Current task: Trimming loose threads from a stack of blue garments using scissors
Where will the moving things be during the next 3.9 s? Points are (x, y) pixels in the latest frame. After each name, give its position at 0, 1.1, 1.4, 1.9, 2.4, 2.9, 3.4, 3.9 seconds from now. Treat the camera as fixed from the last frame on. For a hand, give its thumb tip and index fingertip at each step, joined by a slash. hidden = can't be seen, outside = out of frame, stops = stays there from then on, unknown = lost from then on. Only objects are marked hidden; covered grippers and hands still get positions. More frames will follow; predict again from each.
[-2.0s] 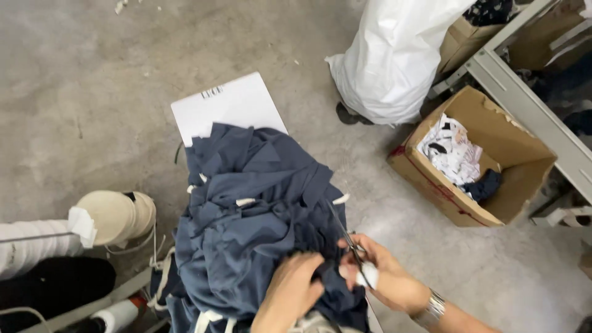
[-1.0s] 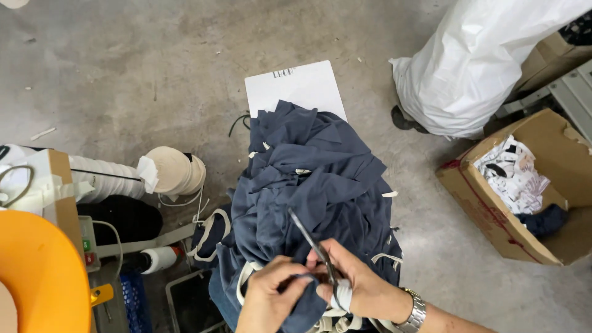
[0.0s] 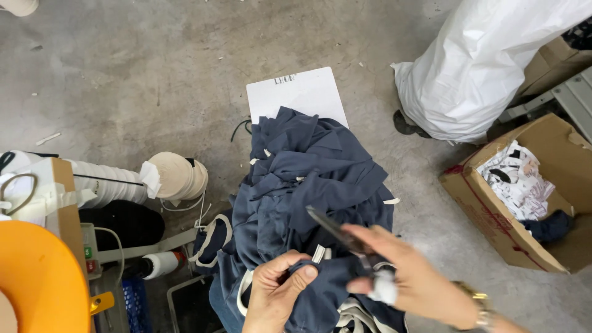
metal scissors with white-wrapped handle: (355, 246) (357, 290) (364, 264) (371, 277) (362, 275) (362, 279) (368, 281) (383, 281)
blue garment with cream trim: (324, 294) (320, 309) (321, 302) (320, 299) (323, 300) (325, 305) (330, 299) (335, 292)
left hand: (314, 270)/(314, 263) (326, 283)/(325, 278) (325, 286)/(322, 271) (317, 277)/(304, 239) (323, 277)/(314, 250) (330, 279)/(336, 270) (331, 278)/(322, 283) (347, 281)/(349, 274)
right hand: (352, 297)/(341, 234) outside/(330, 285) (377, 324)/(356, 251) (397, 327)/(353, 264) (384, 325)/(341, 272) (375, 332)/(345, 263) (380, 323)/(355, 279) outside/(362, 269)

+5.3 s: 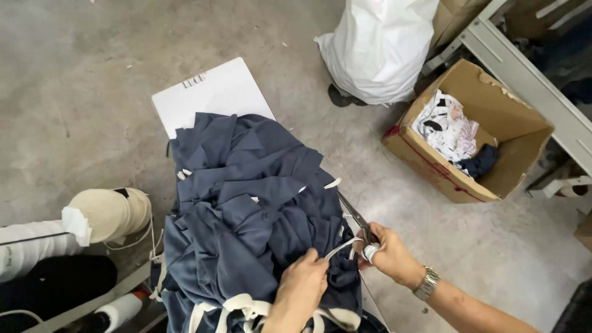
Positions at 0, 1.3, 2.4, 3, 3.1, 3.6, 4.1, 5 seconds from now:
metal scissors with white-wrapped handle: (364, 227) (229, 297) (268, 244) (285, 246) (288, 250) (278, 268) (281, 248) (263, 321)
blue garment with cream trim: (339, 277) outside (283, 236) (276, 309) (263, 320) (267, 315) (265, 298) (269, 325)
left hand: (320, 275)/(322, 275) outside/(236, 316) (256, 258)/(263, 243) (263, 302)/(255, 293) (230, 307)/(233, 293) (260, 297)/(239, 253) (261, 291)/(269, 286) (245, 298)/(245, 287)
right hand: (357, 247)/(359, 241) (238, 325)/(242, 310) (292, 220)/(285, 218) (282, 285)/(294, 277) (285, 287)/(303, 277) (278, 326)/(278, 290) (265, 283)/(270, 255) outside/(248, 310)

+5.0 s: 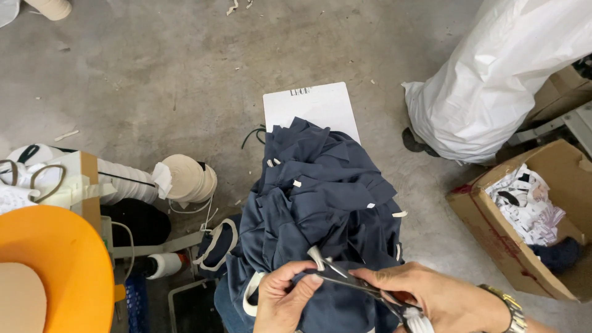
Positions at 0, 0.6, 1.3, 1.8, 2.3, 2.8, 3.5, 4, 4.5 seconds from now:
metal scissors with white-wrapped handle: (364, 285) (364, 286) (388, 257) (378, 286) (376, 286) (386, 286) (391, 248) (414, 253) (396, 246)
blue garment with cream trim: (335, 307) (349, 304) (354, 294) (359, 295) (361, 287) (378, 284) (366, 223) stops
blue garment with cream trim: hidden hidden hidden hidden hidden hidden (369, 293) (380, 292) (382, 294)
left hand: (319, 276)/(321, 268) (329, 279)/(330, 274) (336, 290)/(333, 279) (339, 287)/(342, 278) (341, 285)/(343, 278) (340, 294)/(341, 284) (285, 236)/(272, 230) (366, 274)/(366, 274) (384, 285)/(376, 261)
right hand: outside/(343, 276) outside/(337, 276) (396, 312)/(374, 244) (398, 332)/(355, 269) (389, 331)/(352, 278) (401, 324)/(364, 279) (379, 263)/(386, 253) (400, 270)/(405, 262) (388, 271)/(391, 254)

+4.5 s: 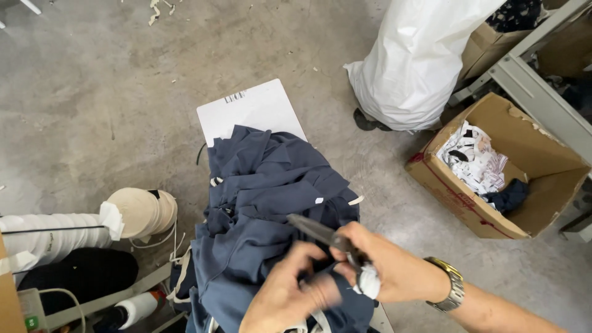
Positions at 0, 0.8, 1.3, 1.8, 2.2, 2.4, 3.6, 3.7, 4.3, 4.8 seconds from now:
metal scissors with white-wrapped handle: (342, 244) (367, 260) (345, 287) (338, 289) (350, 267) (365, 276) (352, 283) (353, 284) (407, 208) (379, 240)
blue garment with cream trim: (339, 296) (328, 292) (320, 306) (321, 311) (329, 300) (325, 300) (329, 312) (329, 314) (246, 253) (249, 252)
left hand: (339, 286)/(331, 260) (306, 282)/(310, 278) (302, 283)/(304, 273) (312, 287)/(312, 279) (319, 293)/(312, 272) (310, 282)/(310, 275) (325, 285)/(318, 278) (323, 286)/(319, 284) (168, 213)/(165, 215) (331, 255)/(345, 233)
right hand: (339, 272)/(339, 254) (399, 321)/(349, 244) (375, 330)/(323, 277) outside/(314, 274) (369, 329)/(334, 258) (394, 330)/(348, 266) (366, 325)/(327, 272) (369, 329)/(325, 276) (391, 232)/(388, 203) (367, 260)/(372, 245)

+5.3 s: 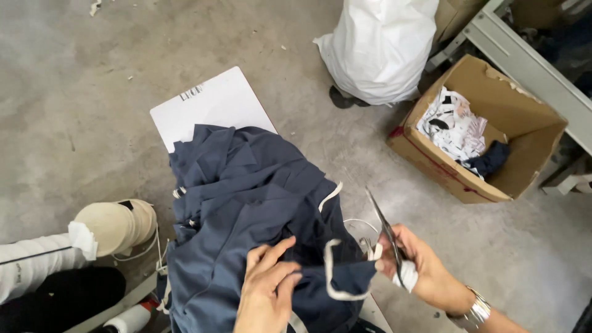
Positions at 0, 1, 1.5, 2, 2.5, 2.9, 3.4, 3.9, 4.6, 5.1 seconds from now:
metal scissors with white-wrapped handle: (389, 234) (327, 256) (339, 239) (368, 217) (330, 223) (303, 225) (323, 223) (323, 243) (332, 252) (339, 256)
blue garment with cream trim: (340, 279) (318, 306) (325, 304) (324, 293) (332, 298) (324, 297) (310, 287) (314, 301) (314, 294) (317, 290)
cream trim strip: (331, 290) outside outside (275, 270) (234, 265) stops
left hand: (297, 272)/(299, 272) (295, 285)/(304, 287) (309, 294)/(310, 287) (292, 275)/(303, 280) (319, 292)/(312, 284) (319, 278)/(298, 245) (299, 280)/(295, 275) (300, 295)/(292, 297) (295, 263)/(303, 236) (305, 273)/(298, 256)
right hand: (379, 266)/(381, 250) (323, 299)/(304, 258) (334, 272)/(329, 254) (356, 253)/(351, 232) (315, 259)/(308, 235) (291, 247)/(283, 233) (314, 240)/(309, 232) (318, 287)/(329, 282) (324, 286)/(339, 288) (331, 294)/(331, 279)

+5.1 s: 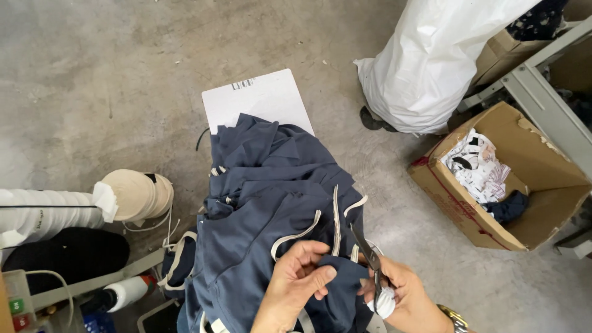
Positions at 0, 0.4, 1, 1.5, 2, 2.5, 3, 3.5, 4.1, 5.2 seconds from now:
metal scissors with white-wrapped handle: (372, 259) (384, 278) (383, 284) (367, 282) (398, 268) (367, 280) (368, 278) (407, 215) (370, 233) (326, 236)
blue garment with cream trim: (342, 289) (336, 301) (341, 304) (342, 303) (339, 300) (346, 300) (355, 289) (367, 234) (312, 224) (312, 224)
blue garment with cream trim: hidden hidden hidden hidden hidden hidden hidden hidden (354, 292) (331, 286)
left hand: (334, 269)/(329, 252) (330, 268)/(333, 262) (330, 279)/(331, 272) (336, 280)/(334, 282) (327, 273)/(329, 264) (340, 281)/(344, 276) (337, 280)/(339, 279) (290, 253)/(292, 255) (348, 258)/(364, 238) (312, 247)/(325, 243)
right hand: (360, 293)/(359, 281) outside/(365, 262) outside/(354, 276) outside/(346, 269) (421, 332)/(376, 258) outside/(346, 269) outside/(350, 281) (391, 241)/(394, 223) (358, 255)/(355, 245) (331, 262)/(335, 258)

